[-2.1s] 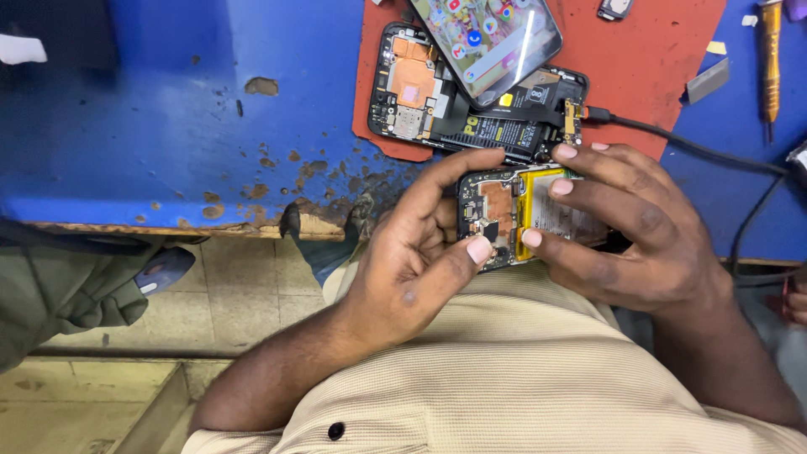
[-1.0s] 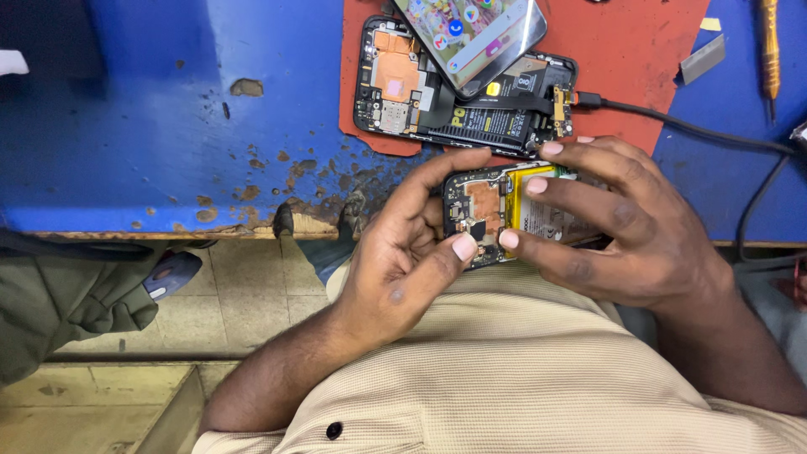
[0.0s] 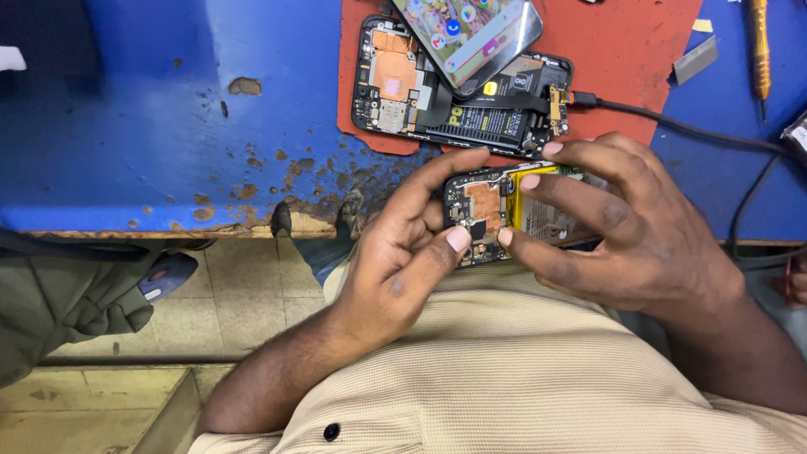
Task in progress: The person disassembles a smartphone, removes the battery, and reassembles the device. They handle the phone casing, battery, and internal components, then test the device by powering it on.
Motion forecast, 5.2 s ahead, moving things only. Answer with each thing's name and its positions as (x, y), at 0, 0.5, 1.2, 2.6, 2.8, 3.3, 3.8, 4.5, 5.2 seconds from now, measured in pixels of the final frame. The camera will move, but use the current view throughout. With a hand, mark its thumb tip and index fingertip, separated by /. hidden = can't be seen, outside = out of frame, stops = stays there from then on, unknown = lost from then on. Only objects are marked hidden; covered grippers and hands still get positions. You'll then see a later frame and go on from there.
black smartphone with exposed yellow-edged battery: (523, 212) (521, 215) (525, 218) (504, 233) (502, 238) (492, 241) (418, 260) (422, 252) (425, 248)
left hand: (457, 235)/(470, 154) (451, 234)/(468, 151) (494, 298)/(471, 143) (451, 296)/(460, 152) (447, 304)/(458, 145) (431, 348)/(434, 134) (398, 295)/(372, 221) (425, 270)/(386, 219) (427, 265)/(393, 219)
right hand: (522, 249)/(513, 244) (533, 256)/(515, 241) (527, 272)/(502, 235) (507, 302)/(501, 195) (508, 308)/(496, 198) (522, 315)/(522, 228) (488, 330)/(459, 261) (483, 273)/(488, 264) (480, 272)/(491, 263)

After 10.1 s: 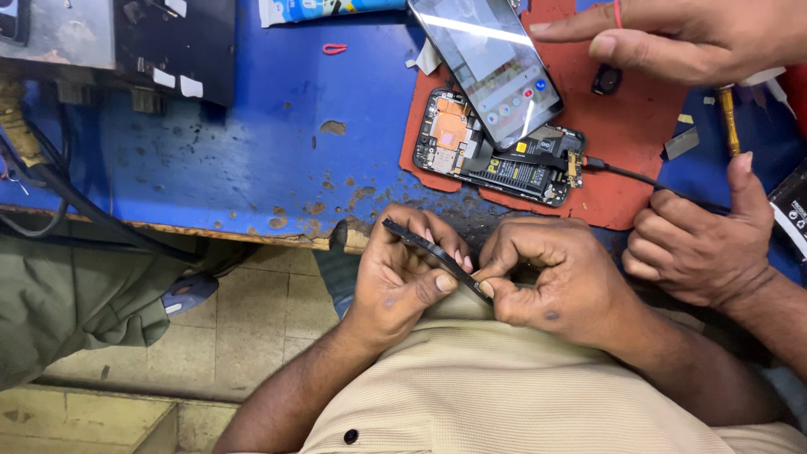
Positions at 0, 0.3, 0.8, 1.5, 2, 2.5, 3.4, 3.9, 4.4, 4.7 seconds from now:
black smartphone with exposed yellow-edged battery: (445, 262) (446, 261) (416, 214) (407, 196) (389, 190) (428, 214) (445, 218) (308, 162) (310, 150) (308, 147)
left hand: (452, 278)/(425, 241) (451, 278)/(426, 239) (385, 213)/(372, 165) (329, 203)/(441, 169) (312, 194)/(435, 168) (430, 288)/(401, 190) (457, 285)/(438, 198) (246, 209)/(324, 130) (237, 173)/(348, 127) (234, 168)/(345, 124)
right hand: (487, 291)/(496, 284) (488, 291)/(492, 283) (486, 271)/(481, 230) (480, 253)/(458, 219) (483, 259)/(453, 222) (496, 260)/(482, 193) (498, 282)/(519, 145) (480, 287)/(468, 246) (476, 290)/(459, 251) (477, 292)/(461, 252)

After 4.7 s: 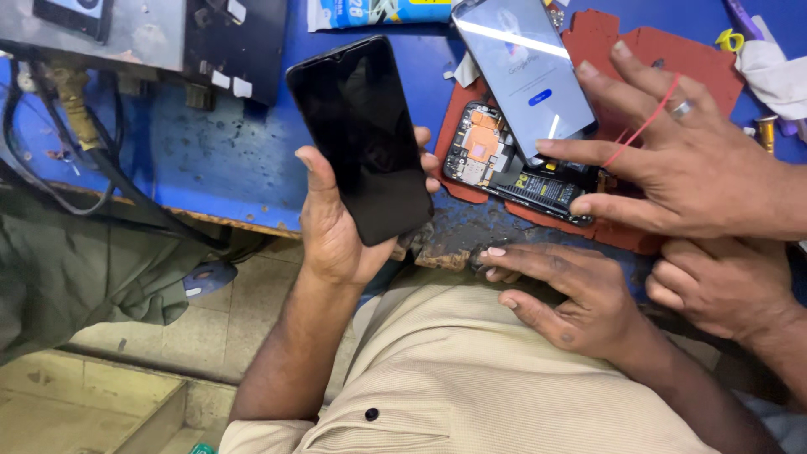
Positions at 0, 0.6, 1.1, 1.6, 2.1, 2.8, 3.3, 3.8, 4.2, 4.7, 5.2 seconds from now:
black smartphone with exposed yellow-edged battery: (362, 140) (365, 140) (365, 144) (366, 131) (363, 136) (363, 137) (350, 157) (348, 166) (346, 156) (349, 150) (356, 151)
left hand: (295, 152)/(396, 122) (298, 153)/(400, 121) (299, 157)/(401, 126) (299, 139)/(403, 109) (295, 141)/(402, 119) (301, 153)/(406, 123) (281, 175)/(384, 123) (281, 183)/(380, 129) (276, 170)/(374, 115) (280, 163)/(385, 118) (285, 158)/(392, 114)
right hand: (504, 292)/(492, 252) (510, 295)/(499, 255) (662, 295)/(645, 277) (656, 281)/(651, 268) (649, 281)/(653, 266) (656, 292)/(654, 276) (655, 305)/(652, 293) (648, 308)/(657, 298) (646, 305)/(651, 293) (647, 300)/(661, 279) (649, 299)/(653, 283)

